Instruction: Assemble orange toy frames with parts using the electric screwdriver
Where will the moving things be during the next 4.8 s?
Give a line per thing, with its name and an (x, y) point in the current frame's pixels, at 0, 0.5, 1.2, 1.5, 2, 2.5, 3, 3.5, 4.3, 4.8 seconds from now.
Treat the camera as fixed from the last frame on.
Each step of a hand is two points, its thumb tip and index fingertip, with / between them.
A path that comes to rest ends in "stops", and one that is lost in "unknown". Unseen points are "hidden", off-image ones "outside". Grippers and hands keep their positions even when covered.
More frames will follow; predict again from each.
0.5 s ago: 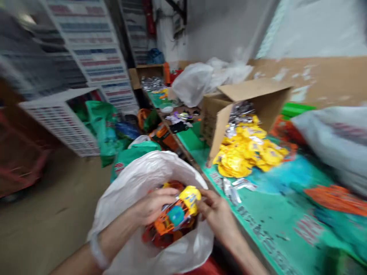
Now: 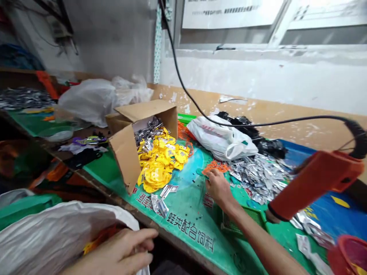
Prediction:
orange lattice toy frame: (217, 167) (221, 166) (215, 162) (219, 159) (216, 173) (225, 169) (206, 192) (201, 206) (209, 209) (215, 212)
orange lattice toy frame: hidden (219, 167) (214, 163) (217, 160) (212, 174) (211, 176) (187, 174) (192, 168) stops
teal plastic toy part: hidden hidden hidden hidden hidden hidden hidden hidden (220, 209) (228, 222)
left hand: (156, 250)/(162, 239) (200, 189)/(200, 194) unknown
right hand: (203, 179)/(203, 175) (213, 178)/(214, 173) (221, 163)/(219, 165) (221, 162)/(220, 165) (225, 171)/(224, 176) (239, 162)/(242, 170) (216, 173)/(221, 182) (197, 174)/(198, 170) (223, 210)/(216, 201) (225, 228)/(225, 203)

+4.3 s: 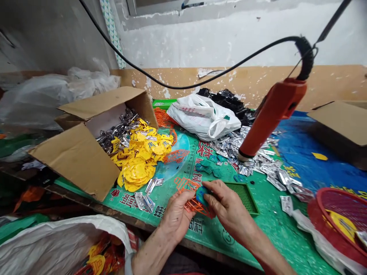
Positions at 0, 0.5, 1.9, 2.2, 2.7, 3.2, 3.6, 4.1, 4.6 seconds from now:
orange lattice toy frame: (192, 196) (198, 198) (202, 202) (206, 204) (208, 207) (211, 214) (214, 222) (211, 220) (211, 218)
teal plastic toy part: (202, 195) (211, 205) (213, 209) (216, 213) (219, 218) (221, 224) (217, 222) (213, 218) (213, 216)
orange corded electric screwdriver: (271, 118) (271, 118) (271, 118) (271, 118) (271, 118) (271, 118) (271, 118) (266, 124) (255, 144)
left hand: (197, 191)/(197, 186) (204, 197)/(205, 194) (208, 203)/(211, 198) (210, 206)/(215, 199) (213, 211)/(216, 204) (228, 225)/(229, 213) (223, 219)/(218, 214) (220, 217)/(219, 213) (219, 214)/(216, 210)
right hand: (205, 195)/(198, 187) (210, 211)/(206, 188) (211, 214)/(210, 195) (213, 219)/(213, 201) (213, 222)/(213, 207) (219, 233)/(225, 208) (269, 180)/(283, 162) (235, 141)/(240, 130) (229, 154)/(233, 146)

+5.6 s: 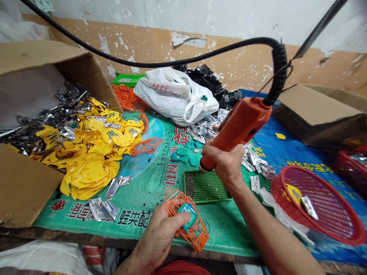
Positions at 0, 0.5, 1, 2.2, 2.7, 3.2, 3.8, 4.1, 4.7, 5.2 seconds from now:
orange lattice toy frame: (186, 218) (187, 217) (188, 221) (185, 221) (185, 224) (188, 234) (185, 226) (185, 224) (184, 219) (184, 219)
teal plastic toy part: (188, 216) (188, 215) (189, 218) (187, 218) (187, 223) (191, 231) (187, 224) (187, 222) (186, 217) (186, 216)
orange corded electric screwdriver: (235, 133) (232, 133) (250, 127) (264, 208) (270, 209) (295, 233) (243, 135) (238, 135) stops
left hand: (194, 213)/(192, 210) (194, 212)/(191, 208) (192, 218)/(191, 206) (197, 221)/(197, 215) (191, 230)/(194, 226) (196, 231)/(198, 236) (188, 216)/(185, 229) (188, 212)/(185, 223) (189, 207)/(191, 207) (191, 215)/(190, 204)
right hand: (203, 146)/(209, 148) (202, 148)/(208, 148) (212, 141)/(217, 141) (223, 220)/(239, 159) (219, 238)/(224, 178) (260, 269)/(251, 178) (206, 148)/(211, 150) (205, 149)/(209, 150) stops

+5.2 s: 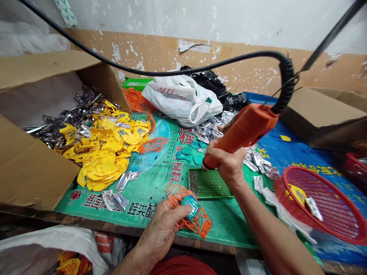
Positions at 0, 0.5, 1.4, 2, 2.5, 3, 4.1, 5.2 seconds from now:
orange lattice toy frame: (189, 210) (188, 207) (190, 209) (191, 210) (191, 210) (190, 209) (164, 192) (164, 192)
teal plastic toy part: (190, 208) (190, 205) (192, 207) (192, 207) (192, 207) (191, 206) (163, 195) (163, 195)
orange corded electric screwdriver: (240, 134) (254, 130) (237, 134) (237, 134) (236, 134) (246, 130) (258, 125) (244, 102)
green screw shaker tray: (210, 184) (210, 184) (210, 184) (210, 184) (210, 184) (210, 184) (210, 184) (222, 194)
right hand: (207, 147)/(212, 148) (214, 145)/(218, 145) (203, 148)/(209, 149) (203, 147)/(209, 149) (204, 147)/(209, 148) (209, 145)/(214, 146) (223, 143)/(231, 143) (242, 195)/(236, 193)

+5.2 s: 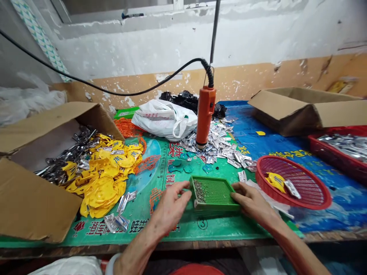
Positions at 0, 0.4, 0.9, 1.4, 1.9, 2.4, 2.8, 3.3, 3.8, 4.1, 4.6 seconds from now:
green screw shaker tray: (214, 195) (210, 203) (212, 201) (209, 191) (214, 198) (213, 209) (216, 196) (216, 209) (205, 196) (212, 201) (214, 186)
left hand: (186, 189)/(194, 184) (190, 198)/(197, 190) (195, 202)/(199, 195) (193, 200)/(196, 190) (196, 198)/(192, 189) (198, 201)/(194, 189) (195, 199)/(194, 188) (196, 197)/(195, 186) (194, 199)/(190, 186) (198, 204)/(196, 188) (199, 200)/(198, 184)
right hand: (226, 190)/(223, 190) (235, 198)/(231, 186) (240, 203)/(235, 190) (236, 195)/(231, 185) (236, 192)/(230, 185) (240, 196)/(236, 186) (241, 195)/(234, 187) (239, 194)/(232, 187) (236, 193)/(231, 185) (243, 197)/(238, 188) (245, 196)/(238, 186)

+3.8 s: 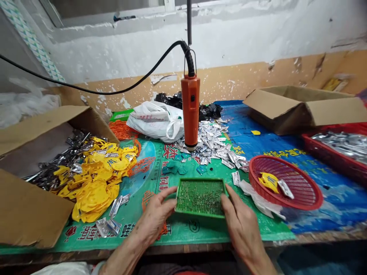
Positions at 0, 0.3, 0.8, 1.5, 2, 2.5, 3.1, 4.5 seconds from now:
green screw shaker tray: (201, 197) (207, 203) (211, 188) (199, 195) (198, 186) (207, 189) (211, 194) (206, 188)
left hand: (185, 202)/(183, 188) (188, 207)/(188, 191) (189, 203)/(190, 187) (186, 201)/(187, 188) (183, 193)/(182, 181) (186, 196)/(184, 183) (190, 204)/(191, 189) (187, 201)/(190, 184)
right hand: (228, 195)/(226, 186) (235, 199)/(232, 189) (238, 197)/(233, 187) (222, 186)/(214, 185) (221, 184)/(214, 190) (226, 189)/(221, 183) (234, 192)/(227, 185) (230, 191)/(225, 185)

